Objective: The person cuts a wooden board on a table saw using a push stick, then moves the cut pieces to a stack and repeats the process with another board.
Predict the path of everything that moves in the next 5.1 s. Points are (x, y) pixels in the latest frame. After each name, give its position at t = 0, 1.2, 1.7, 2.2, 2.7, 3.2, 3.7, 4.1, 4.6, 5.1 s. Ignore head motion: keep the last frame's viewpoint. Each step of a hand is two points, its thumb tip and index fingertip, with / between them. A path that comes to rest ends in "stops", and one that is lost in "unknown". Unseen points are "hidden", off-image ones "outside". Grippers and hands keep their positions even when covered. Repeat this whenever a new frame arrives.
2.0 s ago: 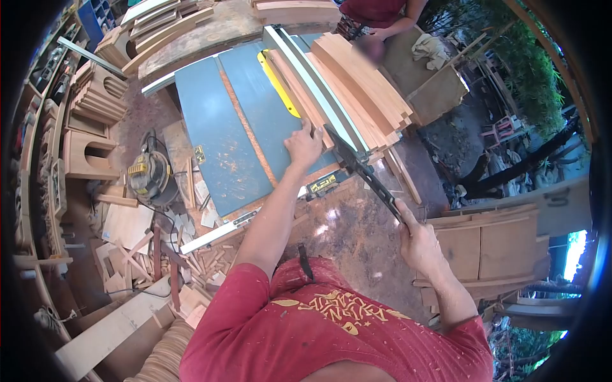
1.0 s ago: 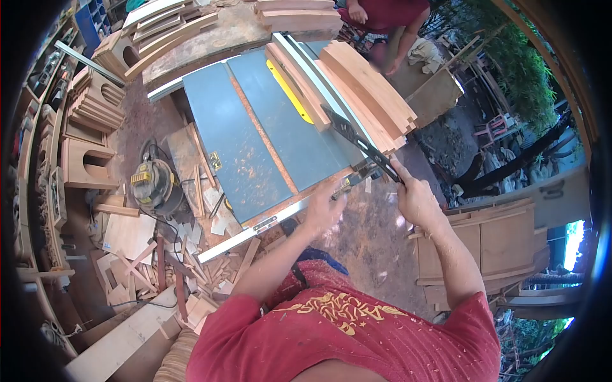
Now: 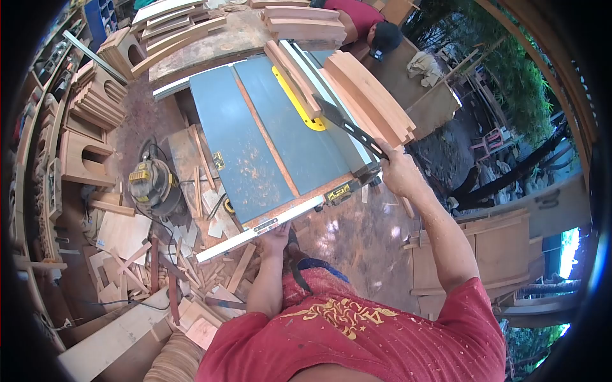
black push stick: (352, 129) (288, 30) outside (382, 98) (416, 99) (483, 213) (412, 183) (399, 171) (391, 161) (396, 225)
wooden board: (295, 75) (256, 30) stops
wooden board: (366, 96) (366, 96) (366, 96) (366, 96) (376, 105) (389, 212) (361, 184) (354, 173) (348, 162) (347, 153)
thin wood offcut strip: (290, 88) (290, 88) (197, 149) hidden hidden hidden hidden hidden hidden hidden
left hand: (255, 220)/(274, 214) (216, 347)/(225, 345) (233, 341)/(240, 342) (235, 318)/(239, 319) (232, 314)/(232, 313) (364, 241)/(350, 213) (364, 188)/(346, 168) (356, 176)/(338, 158) (348, 163)/(330, 146) (343, 154)/(325, 137)
right hand: (389, 162)/(381, 141) (312, 33)/(314, 28) outside (395, 143)/(406, 134) (399, 145)/(409, 144) (420, 257)/(428, 250) (385, 241)/(396, 236) (378, 232)/(389, 224) (377, 223)/(384, 215) (424, 274)/(426, 257)

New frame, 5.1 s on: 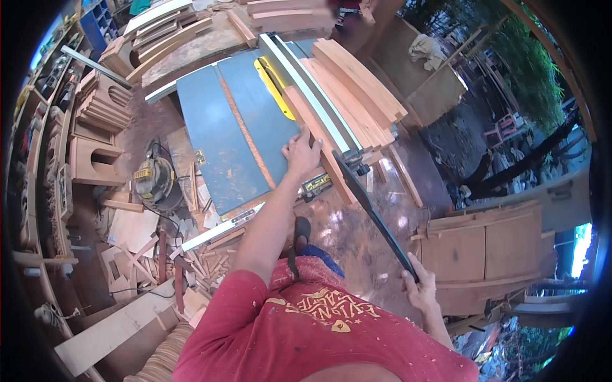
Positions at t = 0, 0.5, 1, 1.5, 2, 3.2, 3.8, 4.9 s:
black push stick: (375, 218) (384, 228) (379, 214) (378, 209) (370, 205) (355, 179) (346, 166) (322, 132)
wooden board: (320, 141) (319, 137) (312, 128) (311, 124) (307, 121) (294, 105) (286, 94) (263, 77)
left hand: (320, 143)/(302, 127) (315, 136)/(299, 120) (312, 129)/(298, 119) (308, 123)/(303, 121) (307, 119)/(301, 116) (308, 122)/(296, 115) (309, 125)/(297, 118) (267, 151)/(263, 141)
right hand: (406, 272)/(409, 254) (415, 281)/(415, 260) (416, 268)/(413, 245) (414, 265)/(411, 241) (409, 264)/(408, 238) (396, 233)/(391, 205) (390, 219)/(383, 189) (363, 174)/(357, 151)

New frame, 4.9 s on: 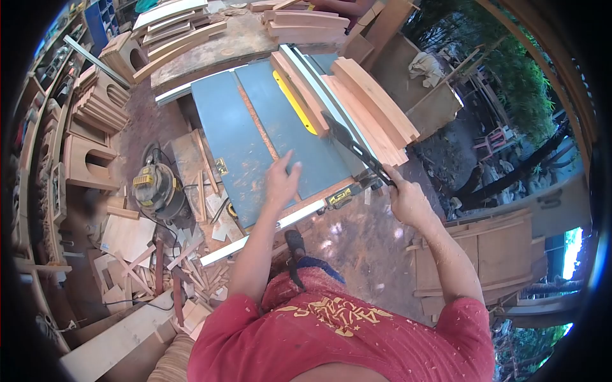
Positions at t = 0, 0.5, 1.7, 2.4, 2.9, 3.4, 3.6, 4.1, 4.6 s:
black push stick: (359, 150) (348, 135) (243, 23) (406, 101) (498, 192) (410, 188) (394, 177) (385, 173) (527, 163)
wooden board: (302, 91) (291, 82) (271, 31) (271, 31) (271, 31) (271, 31) hidden hidden hidden
wooden board: (373, 102) (373, 102) hidden (381, 105) (404, 200) (368, 194) (360, 183) (355, 174) (454, 241)
thin wood offcut strip: hidden (288, 93) (244, 89) (195, 97) (195, 97) hidden hidden hidden hidden
left hand: (299, 165)/(291, 154) (262, 213)/(243, 200) (256, 217)/(242, 204) (260, 216)/(249, 204) (377, 221)/(358, 192) (366, 193)/(348, 168) (358, 183)/(339, 159) (355, 175)/(333, 152) (417, 253)/(426, 226)
right hand: (396, 190)/(389, 169) (383, 168)/(375, 147) (281, 22)/(257, 13) (402, 146)/(411, 140) (437, 243)/(442, 236) (386, 247)/(399, 242) (381, 239)/(393, 231) (376, 232)/(387, 223) (483, 242)/(491, 224)

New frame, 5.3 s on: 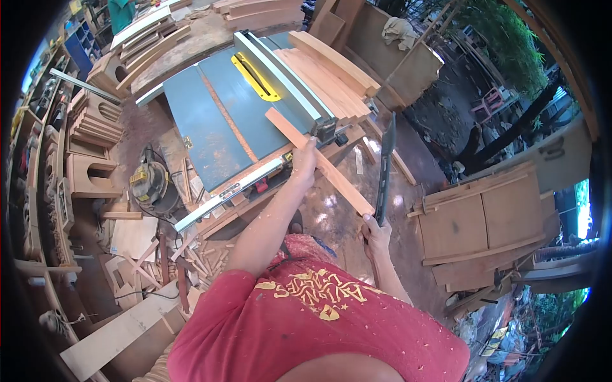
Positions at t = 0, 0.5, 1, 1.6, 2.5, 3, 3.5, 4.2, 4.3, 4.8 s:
black push stick: (385, 172) (415, 138) (411, 121) (366, 124) (399, 143) (359, 132) (337, 120) (325, 102) (324, 100) (322, 82)
wooden board: (320, 160) (321, 144) (322, 181) (299, 187) (326, 157) (316, 140) (305, 127) (294, 114) (293, 111) (284, 99)
left hand: (312, 137)/(314, 142) (302, 128)/(307, 123) (329, 188)/(320, 172) (301, 181)/(292, 162) (322, 188)/(319, 160) (317, 146)/(297, 130) (304, 128)/(289, 119) (292, 114)/(280, 107) (291, 112)/(280, 107) (284, 102)/(273, 98)
right hand: (365, 215)/(366, 213) (390, 209)/(404, 190) (396, 218)/(389, 186) (362, 239)/(355, 200) (366, 209)/(376, 202) (348, 195)/(361, 195) (340, 184)/(349, 176) (328, 165)/(342, 155) (327, 163)/(341, 152) (315, 146)/(332, 136)

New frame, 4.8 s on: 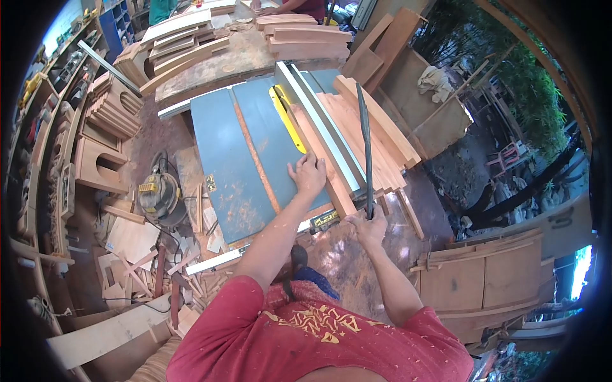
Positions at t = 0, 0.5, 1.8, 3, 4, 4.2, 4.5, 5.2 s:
black push stick: (367, 148) (372, 146) (359, 205) (332, 161) (289, 97) (264, 54) (276, 76) (267, 43)
wooden board: (323, 158) (321, 150) (283, 138) (220, 123) (175, 109) (196, 91) (138, 111) (132, 75)
left hand: (323, 161)/(311, 152) (333, 179)/(317, 165) (325, 168)/(311, 154) (233, 208)/(207, 197) (220, 211)/(199, 204) stops
right hand: (347, 217)/(366, 209) (344, 203)/(360, 200) (394, 253)/(390, 226) (369, 200)/(363, 177) (319, 109)/(307, 99) (283, 66)/(288, 64) (305, 75)/(310, 82) (289, 56)/(294, 52)

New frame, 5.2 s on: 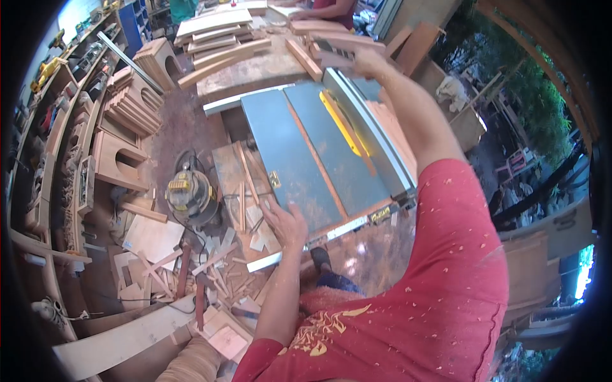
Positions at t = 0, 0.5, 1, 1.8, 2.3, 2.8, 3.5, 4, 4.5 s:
black push stick: (335, 52) (331, 80) (414, 174) (462, 143) (523, 179) (434, 304) (458, 229) (440, 204) (431, 189)
wooden board: (418, 131) (418, 131) (418, 131) (425, 134) (482, 152) (430, 233) (408, 226) (404, 207) (397, 195)
thin wood offcut strip: (352, 133) (355, 137) (362, 185) hidden hidden hidden hidden hidden hidden
left hand: (291, 204)/(268, 198) (291, 205)/(267, 199) (294, 213)/(268, 203) (324, 294)/(312, 283) (370, 262)/(363, 247) (446, 227)/(426, 204) (403, 220)/(387, 204) (401, 205)/(381, 186) (393, 190)/(374, 173)
right hand: (356, 66)/(358, 63) (343, 76)/(342, 75) (446, 207)/(433, 187) (447, 170)/(452, 170) (503, 188)/(501, 189) (442, 280)/(432, 284) (421, 274)/(430, 271) (417, 259)/(425, 255) (416, 247)/(423, 241)

